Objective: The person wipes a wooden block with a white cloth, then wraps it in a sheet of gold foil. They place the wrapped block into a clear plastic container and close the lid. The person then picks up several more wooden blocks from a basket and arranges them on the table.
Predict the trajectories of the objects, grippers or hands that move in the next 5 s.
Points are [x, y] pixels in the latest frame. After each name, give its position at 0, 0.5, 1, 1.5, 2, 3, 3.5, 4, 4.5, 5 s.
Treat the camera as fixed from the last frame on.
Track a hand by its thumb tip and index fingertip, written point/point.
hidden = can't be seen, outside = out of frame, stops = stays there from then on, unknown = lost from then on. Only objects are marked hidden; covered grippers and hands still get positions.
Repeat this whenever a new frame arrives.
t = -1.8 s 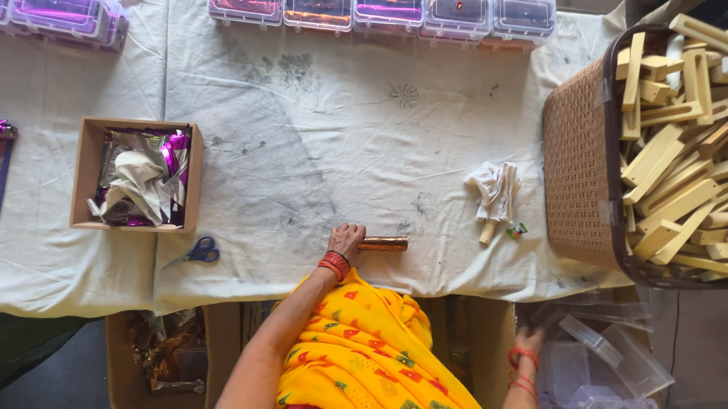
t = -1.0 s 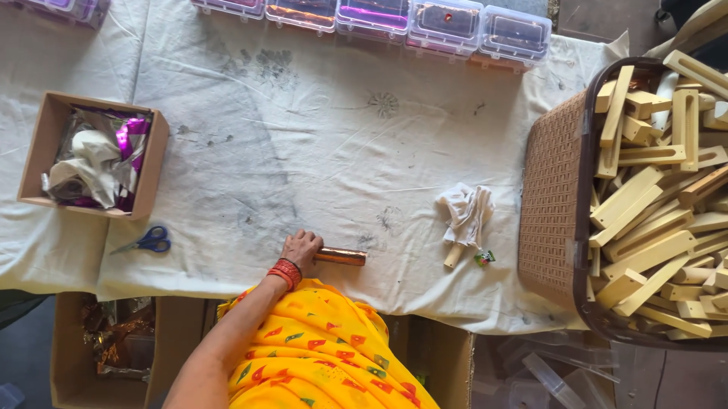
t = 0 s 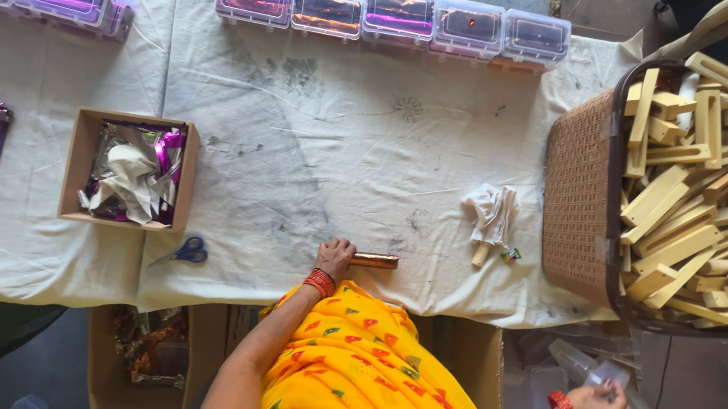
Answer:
gold foil-wrapped block: [366, 260] [358, 260] [363, 263] [360, 266] [361, 262] [381, 212] [381, 196] [382, 195] stops
clear plastic lidded container: [603, 377] [409, 203] [373, 204] [372, 208] [368, 206] [376, 204] [378, 192] [379, 187] stops
left hand: [348, 261]/[351, 253] [345, 261]/[348, 254] [343, 262]/[348, 254] [341, 263]/[345, 256] [341, 266]/[346, 252] [364, 195]/[368, 194] [374, 184]/[373, 181] [376, 186]/[380, 179] [379, 187]/[382, 180] [383, 189]/[387, 177]
right hand: [594, 378]/[601, 375] [386, 222]/[388, 211] [392, 235]/[395, 223] [382, 241]/[381, 238] [385, 230]/[387, 228] [404, 211]/[405, 205] [402, 207]/[404, 201] [399, 202]/[400, 197] [390, 204]/[392, 199] [389, 207]/[390, 203]

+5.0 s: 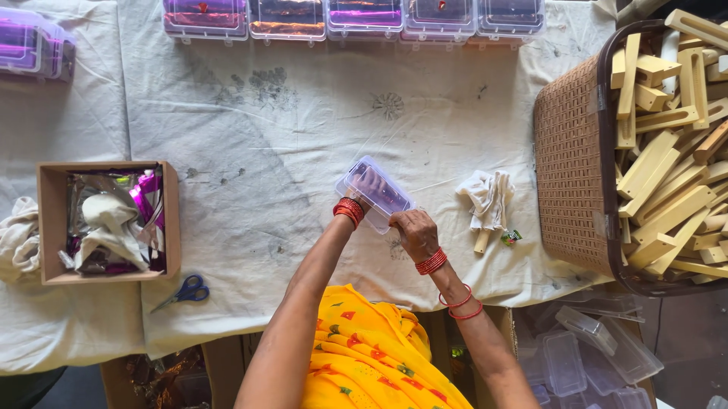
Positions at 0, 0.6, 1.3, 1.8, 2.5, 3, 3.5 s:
gold foil-wrapped block: [380, 191] [382, 189] [383, 191] [383, 191] [371, 170] [346, 91] [336, 85]
clear plastic lidded container: [375, 193] [378, 192] [379, 203] [381, 202] [372, 191] [345, 109] [338, 98]
left hand: [378, 190]/[380, 176] [378, 190]/[381, 174] [362, 199]/[359, 177] [365, 203]/[361, 183] [310, 277]/[305, 235] [304, 276]/[302, 233] [310, 280]/[306, 236]
right hand: [390, 222]/[392, 220] [393, 223]/[395, 220] [395, 231]/[397, 229] [395, 233]/[396, 231] [388, 217]/[384, 213] [367, 134]/[361, 131] [353, 135]/[351, 123]

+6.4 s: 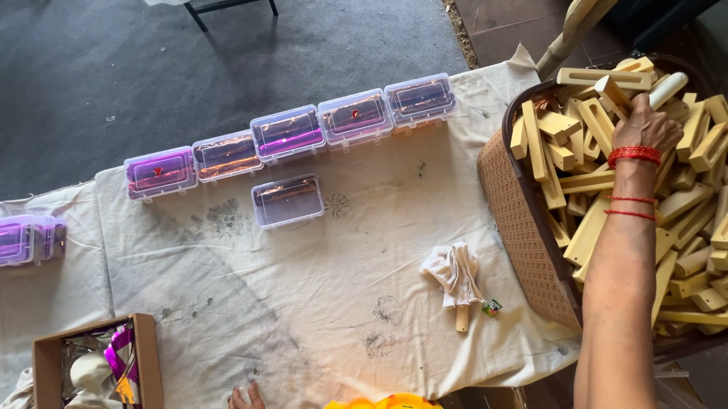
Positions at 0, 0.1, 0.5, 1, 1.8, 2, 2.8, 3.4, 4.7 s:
white rounded block: [662, 93] [657, 109] [485, 287] [354, 385] outside [319, 400] [317, 401] [316, 401] [335, 340]
darker slotted wooden block: [615, 98] [621, 102] [391, 257] [284, 362] [315, 380] [320, 383] [332, 374] [336, 392] [353, 337]
short pale wooden block: [462, 317] [462, 317] [462, 317] [462, 317] [462, 317] [462, 317] [462, 317] [462, 317] [389, 349]
right hand: [623, 121]/[640, 108] [631, 120]/[654, 104] [473, 269]/[460, 262] [360, 372]/[351, 353] [332, 385]/[334, 369] [341, 383]/[338, 364] [334, 386]/[330, 330] [336, 393]/[326, 325] [390, 355]/[385, 340]

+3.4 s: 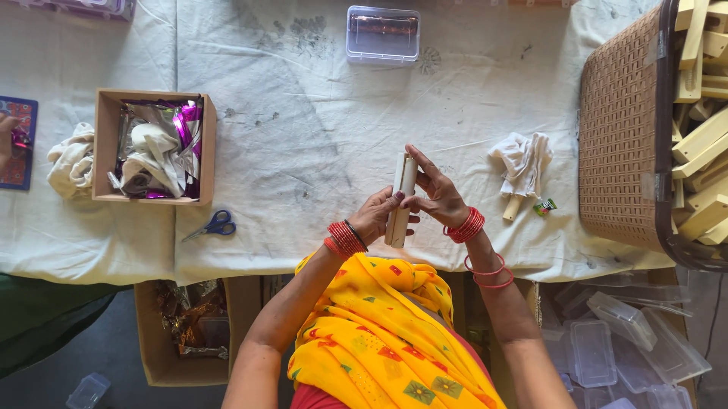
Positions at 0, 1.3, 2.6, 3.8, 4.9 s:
white rounded block: [402, 193] [383, 191] [378, 207] [383, 200] [386, 211]
darker slotted wooden block: [404, 207] [394, 198] [400, 208] [472, 182] [472, 182]
short pale wooden block: [512, 207] [438, 208] [417, 184] [461, 167] [461, 167]
left hand: [397, 192]/[410, 196] [391, 188]/[390, 193] [382, 199]/[384, 204] [383, 192]/[392, 196] [388, 205]/[396, 208]
right hand: [404, 206]/[412, 146] [429, 220]/[427, 208] [415, 207]/[417, 179] outside outside

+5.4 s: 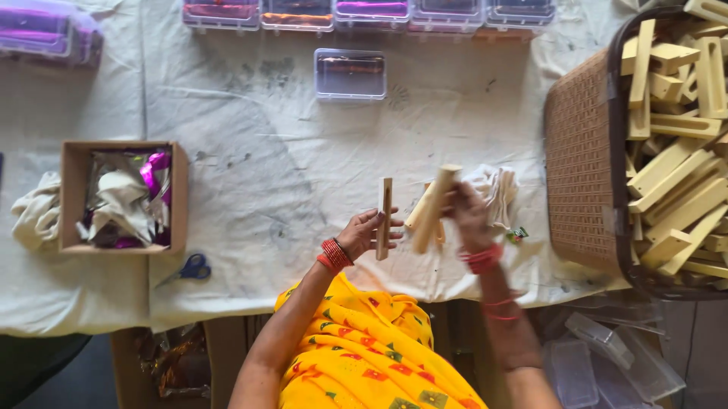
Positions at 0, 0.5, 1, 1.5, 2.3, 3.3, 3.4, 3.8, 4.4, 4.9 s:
white rounded block: [383, 218] [377, 227] [376, 230] [377, 228] [373, 226] [354, 227] [348, 231] [346, 232] [343, 243] [346, 231]
pale slotted wooden block: [435, 209] [388, 230] [382, 231] [384, 227] [381, 226] [361, 227] [355, 230] [351, 232] [351, 243] [353, 231]
pale slotted wooden block: [726, 29] [726, 29] [726, 29] [726, 29] [726, 29] [726, 29] [726, 29] [726, 29] [720, 45] outside
left hand: [381, 214]/[395, 211] [374, 223]/[385, 226] [376, 227]/[387, 228] [382, 223]/[388, 227] [378, 219]/[381, 227] [361, 229]/[364, 226] [354, 228]/[357, 229] [348, 227]/[353, 230] [348, 236]/[353, 238] [348, 226]/[353, 230]
right hand: [473, 197]/[453, 184] [397, 210]/[393, 197] [394, 210]/[389, 193] [396, 206]/[386, 193] [388, 207]/[382, 195] [417, 196]/[412, 180] [456, 180]/[454, 160] [720, 104]/[720, 87] [701, 74]/[707, 73] outside

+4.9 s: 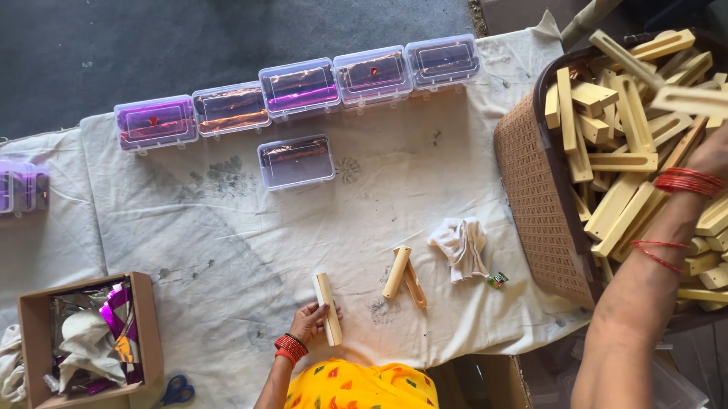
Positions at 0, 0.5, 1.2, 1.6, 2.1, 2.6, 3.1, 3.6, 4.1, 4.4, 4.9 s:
white rounded block: [324, 309] [323, 311] [321, 308] [325, 310] [317, 333] [319, 341] [317, 343] [316, 339] [296, 346] stops
pale slotted wooden block: [694, 102] hidden hidden [368, 268] [372, 272] [363, 300] [362, 291] [368, 286] [346, 302] [343, 296] [339, 296]
pale slotted wooden block: hidden hidden hidden [374, 309] [376, 332] stops
left hand: [325, 304]/[332, 305] [327, 310]/[333, 309] [330, 308]/[335, 307] [337, 295]/[340, 297] [337, 293]/[335, 293] [343, 298]/[328, 300] [340, 301]/[325, 301] [336, 298]/[333, 298] [321, 298]/[316, 302] [323, 301]/[312, 293] [334, 300]/[329, 292]
right hand: [675, 126]/[677, 124] [669, 36]/[661, 31] [516, 141]/[517, 132] [366, 259]/[365, 258] [372, 266]/[375, 259] [374, 288]/[363, 281] [365, 292]/[369, 270] [361, 297]/[375, 267] [343, 310]/[353, 282] [334, 307]/[347, 284] [337, 313]/[346, 291]

